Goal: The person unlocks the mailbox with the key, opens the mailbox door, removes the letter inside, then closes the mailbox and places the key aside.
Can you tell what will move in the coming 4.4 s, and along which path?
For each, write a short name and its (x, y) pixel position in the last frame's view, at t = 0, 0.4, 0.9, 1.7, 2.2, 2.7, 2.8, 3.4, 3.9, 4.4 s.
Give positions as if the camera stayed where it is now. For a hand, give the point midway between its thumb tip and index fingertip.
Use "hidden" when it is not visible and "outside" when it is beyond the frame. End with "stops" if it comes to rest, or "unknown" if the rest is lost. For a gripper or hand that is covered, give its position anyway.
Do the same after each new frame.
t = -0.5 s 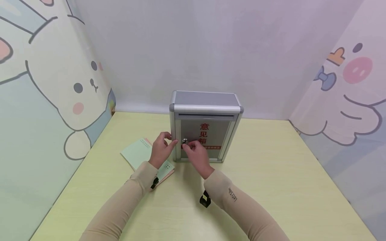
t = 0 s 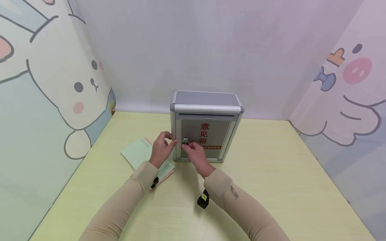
black-headed keys on a ring: (185, 143) (185, 144) (185, 144) (185, 145) (185, 146) (186, 149) (185, 149) (188, 155) (195, 168) (196, 174)
right hand: (184, 149) (185, 149) (184, 149) (185, 149) (186, 150) (186, 152) (186, 152) (189, 160) (198, 174) (200, 180)

